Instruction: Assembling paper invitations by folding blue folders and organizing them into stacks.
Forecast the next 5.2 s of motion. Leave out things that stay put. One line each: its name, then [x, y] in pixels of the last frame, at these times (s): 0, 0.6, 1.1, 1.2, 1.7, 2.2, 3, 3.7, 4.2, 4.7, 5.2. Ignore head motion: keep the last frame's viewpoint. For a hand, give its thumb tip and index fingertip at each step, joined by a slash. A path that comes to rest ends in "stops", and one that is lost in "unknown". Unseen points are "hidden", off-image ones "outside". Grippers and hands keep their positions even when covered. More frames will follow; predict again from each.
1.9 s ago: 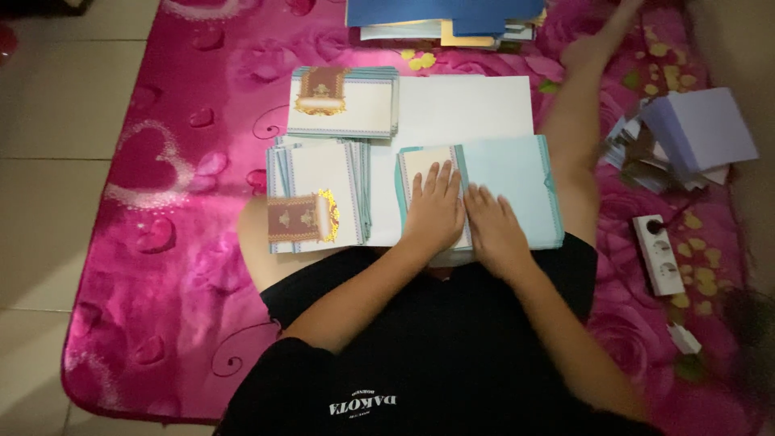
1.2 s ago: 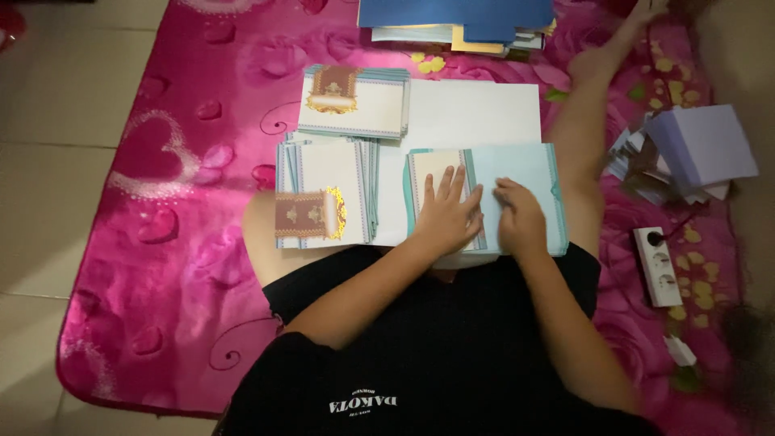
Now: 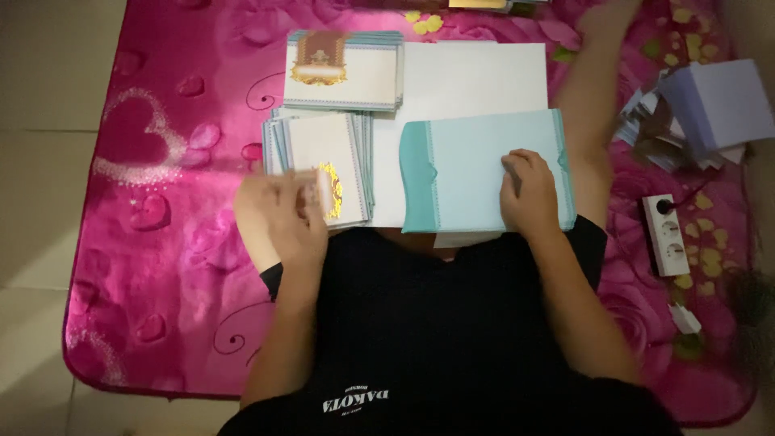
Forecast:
light blue and cream invitation with teal flap: [484, 172] [484, 166] [459, 169] [461, 167] [474, 165] [460, 168] [451, 176] [453, 171] [457, 181] [454, 182] [449, 177]
stack of unfolded light blue folders: [487, 174] [495, 167] [487, 165] [493, 163] [521, 169] [508, 177] stops
left hand: [309, 206]/[297, 170] [481, 186]/[494, 166] [488, 173]/[467, 187] [488, 169]/[461, 190] [477, 174]/[477, 163] [450, 160]/[443, 118] [472, 167]/[472, 136] [474, 153]/[472, 122] [477, 153]/[480, 123] [475, 154]/[480, 125] [472, 167]/[479, 136]
right hand: [509, 174]/[505, 161] [535, 180]/[576, 156] [498, 205]/[483, 174] [494, 206]/[478, 176] [572, 184]/[575, 160] [479, 188]/[484, 150] [484, 161]/[478, 127] [487, 154]/[484, 118] [491, 212]/[493, 179] [491, 181]/[487, 149] [486, 165]/[487, 133]

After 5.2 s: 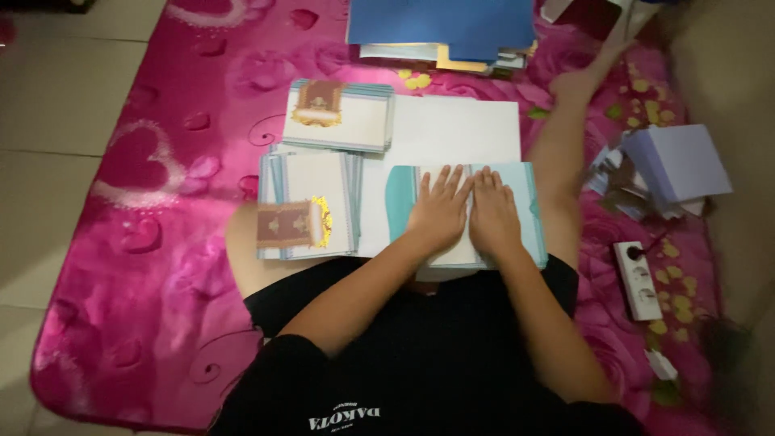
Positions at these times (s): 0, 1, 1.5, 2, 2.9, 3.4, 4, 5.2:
left hand: [464, 205]/[469, 178] [472, 197]/[476, 172] [478, 186]/[481, 162] [475, 177]/[477, 155] [470, 221]/[477, 191] [463, 214]/[467, 185] [457, 212]/[461, 180] [451, 200]/[458, 167]
right hand: [478, 204]/[477, 177] [487, 231]/[481, 203] [494, 243]/[489, 213] [490, 235]/[485, 206] [485, 202]/[482, 174] [494, 232]/[481, 202] [490, 259]/[489, 232] [481, 230]/[486, 207]

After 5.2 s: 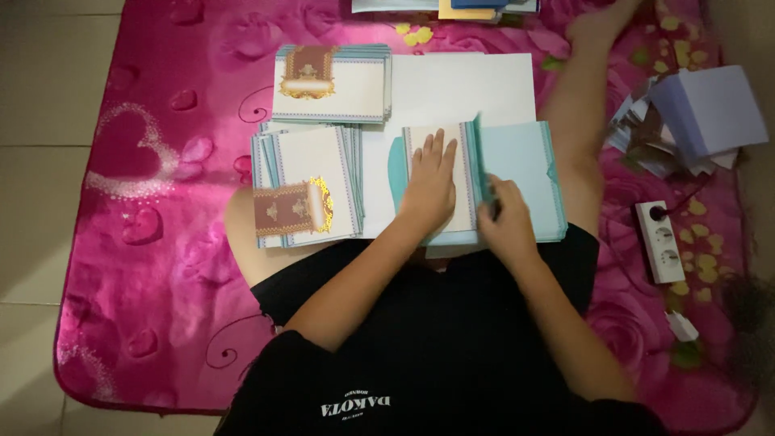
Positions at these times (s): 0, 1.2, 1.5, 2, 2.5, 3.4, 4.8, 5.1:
light blue and cream invitation with teal flap: [442, 178] [438, 189] [439, 191] [438, 193] [435, 191] [439, 189] stops
left hand: [446, 175]/[454, 138] [459, 176]/[460, 140] [458, 175]/[460, 140] [457, 180]/[457, 142] [460, 175]/[465, 145] [465, 151]/[471, 126] [446, 185]/[449, 157] [450, 182]/[459, 160]
right hand: [478, 206]/[483, 181] [475, 205]/[464, 169] [475, 191]/[464, 151] [473, 174]/[467, 140] [473, 183]/[469, 149] [478, 213]/[476, 178] [460, 228]/[477, 197] [480, 226]/[489, 181]

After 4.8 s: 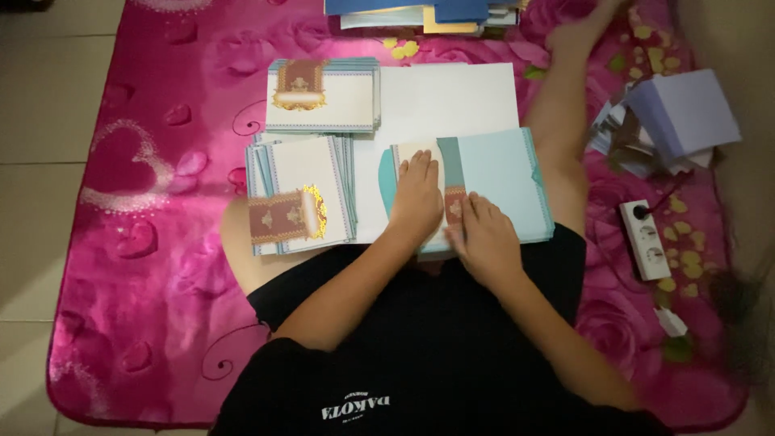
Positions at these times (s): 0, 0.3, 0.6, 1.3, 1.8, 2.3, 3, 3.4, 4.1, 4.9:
left hand: [434, 187]/[436, 160] [437, 184]/[445, 162] [452, 197]/[468, 179] [446, 189]/[446, 159] [446, 189]/[446, 156] [444, 186]/[442, 153] [446, 185]/[444, 153] [454, 174]/[455, 144] [449, 191]/[444, 157] [450, 193]/[446, 158]
right hand: [448, 228]/[464, 198] [468, 225]/[475, 181] [487, 211]/[484, 184] [461, 204]/[454, 174] [457, 181]/[452, 147] [463, 208]/[451, 176] [458, 178]/[450, 149] [469, 232]/[465, 199] [469, 232]/[460, 198] [462, 182]/[454, 154]

